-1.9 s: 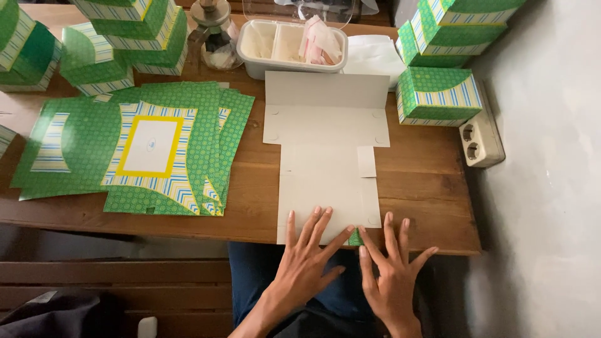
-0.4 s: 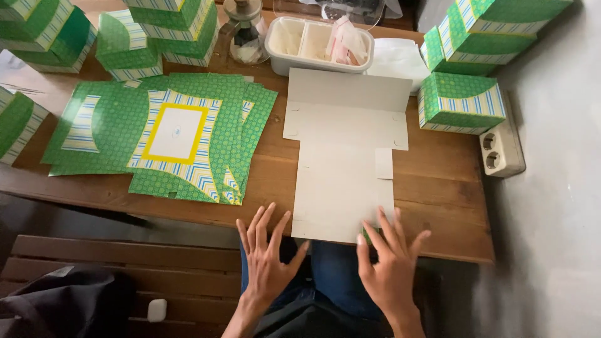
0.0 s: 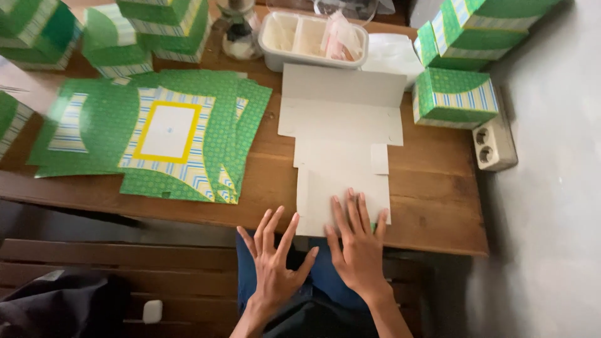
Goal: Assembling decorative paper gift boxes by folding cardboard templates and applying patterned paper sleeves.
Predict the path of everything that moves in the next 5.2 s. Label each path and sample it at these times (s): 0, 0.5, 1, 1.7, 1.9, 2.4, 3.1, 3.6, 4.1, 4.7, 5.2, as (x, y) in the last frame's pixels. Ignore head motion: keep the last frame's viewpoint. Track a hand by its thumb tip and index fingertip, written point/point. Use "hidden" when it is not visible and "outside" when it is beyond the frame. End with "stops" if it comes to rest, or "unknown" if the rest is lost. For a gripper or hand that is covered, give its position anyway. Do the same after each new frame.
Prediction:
left hand: (316, 246)/(299, 217) (324, 249)/(319, 224) (311, 226)/(312, 221) (309, 228)/(314, 202) (309, 232)/(315, 202) (309, 222)/(314, 205) (311, 233)/(314, 207) (310, 232)/(314, 211) (310, 222)/(315, 210) (307, 228)/(301, 219) (319, 209)/(315, 205)
right hand: (326, 228)/(332, 197) (326, 229)/(333, 197) (324, 229)/(334, 197) (318, 229)/(332, 196) (318, 229)/(332, 196) (318, 229)/(331, 196) (318, 230)/(331, 196) (318, 230)/(332, 197) (321, 229)/(331, 197) (383, 234)/(380, 226) (376, 218)/(387, 214)

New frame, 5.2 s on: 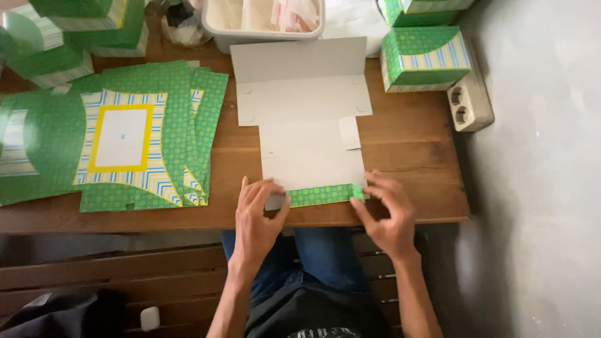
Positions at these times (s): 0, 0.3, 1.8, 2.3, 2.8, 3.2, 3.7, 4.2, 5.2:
left hand: (289, 199)/(283, 196) (303, 212)/(289, 195) (332, 245)/(338, 206) (330, 245)/(340, 205) (332, 244)/(338, 204) (331, 246)/(339, 204) (328, 240)/(314, 201) (322, 254)/(285, 199) (285, 243)/(282, 190)
right hand: (348, 200)/(359, 194) (339, 214)/(345, 193) (334, 205)/(344, 175) (339, 235)/(345, 205) (336, 202)/(342, 175) (338, 233)/(343, 205) (298, 217)/(304, 187) (294, 229)/(287, 204) (294, 230)/(285, 204)

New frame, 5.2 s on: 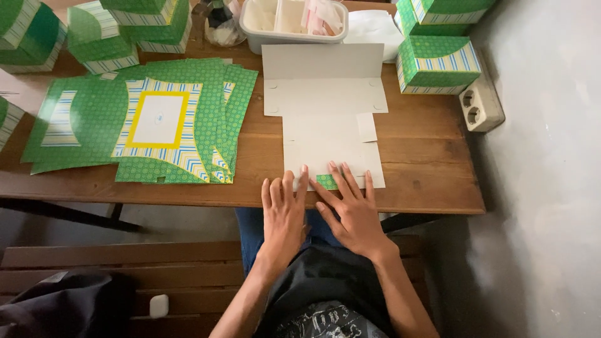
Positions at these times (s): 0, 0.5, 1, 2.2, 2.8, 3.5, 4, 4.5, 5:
left hand: (301, 228)/(304, 171) (304, 243)/(304, 189) (299, 226)/(304, 169) (309, 193)/(298, 183) (293, 191)/(312, 186) (335, 199)/(339, 179) (340, 198)/(363, 157) (339, 196)/(361, 163) (361, 191)/(358, 168)
right hand: (315, 204)/(307, 181) (317, 205)/(309, 180) (315, 204)/(308, 182) (378, 193)/(382, 171) (371, 175)/(359, 175) (382, 174)/(382, 163) (373, 183)/(367, 174) (359, 196)/(372, 179) (373, 189)/(373, 180)

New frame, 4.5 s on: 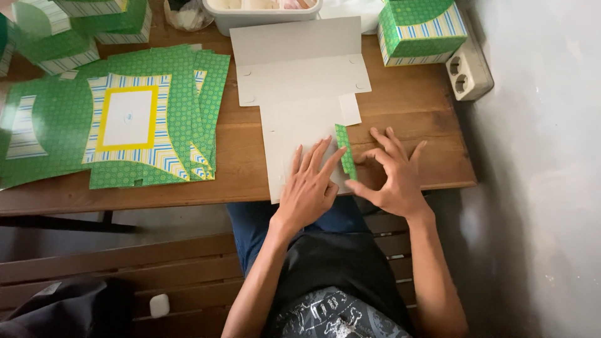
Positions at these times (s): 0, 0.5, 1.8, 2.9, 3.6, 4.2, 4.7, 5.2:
left hand: (326, 184)/(346, 148) (348, 176)/(343, 153) (342, 176)/(340, 160) stops
right hand: (347, 182)/(359, 163) (360, 173)/(360, 164) (344, 126)/(366, 129) (351, 195)/(346, 168) (344, 150)/(339, 129) stops

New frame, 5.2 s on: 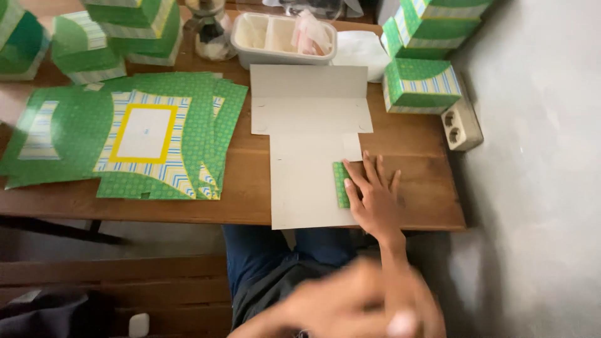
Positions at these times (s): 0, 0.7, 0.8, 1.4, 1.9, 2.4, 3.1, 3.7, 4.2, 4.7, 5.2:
left hand: (423, 294)/(432, 294) (343, 204)/(346, 178) (343, 204)/(345, 178) (342, 201)/(343, 177) (341, 202)/(342, 177) (342, 202)/(341, 177) (340, 203)/(340, 173) (338, 203)/(338, 175) (296, 186)/(296, 162) (284, 209)/(268, 189) (305, 207)/(299, 187)
right hand: (348, 181)/(343, 161) (349, 207)/(347, 185) (352, 219)/(348, 196) (347, 194)/(343, 176) (344, 184)/(342, 166) (351, 225)/(349, 202) (341, 170)/(340, 154) (350, 214)/(348, 192) (307, 193)/(317, 167) (303, 194)/(312, 166) (308, 191)/(302, 171)

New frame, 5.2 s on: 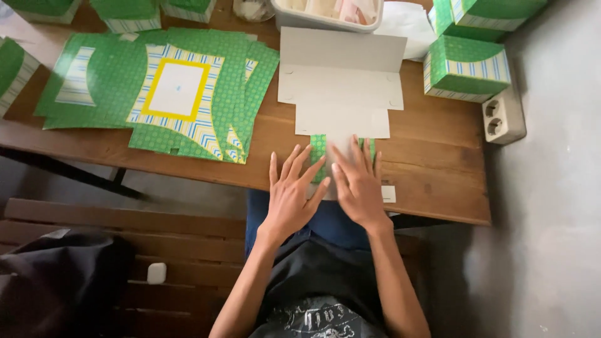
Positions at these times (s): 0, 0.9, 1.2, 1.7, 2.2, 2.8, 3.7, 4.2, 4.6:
left hand: (330, 181)/(325, 161) (325, 177)/(319, 158) (328, 155)/(316, 133) (332, 192)/(321, 165) (328, 201)/(319, 177) (327, 164)/(317, 144) (327, 205)/(319, 177) (330, 181)/(321, 158) (332, 149)/(320, 129)
right hand: (334, 166)/(329, 145) (325, 173)/(321, 155) stops

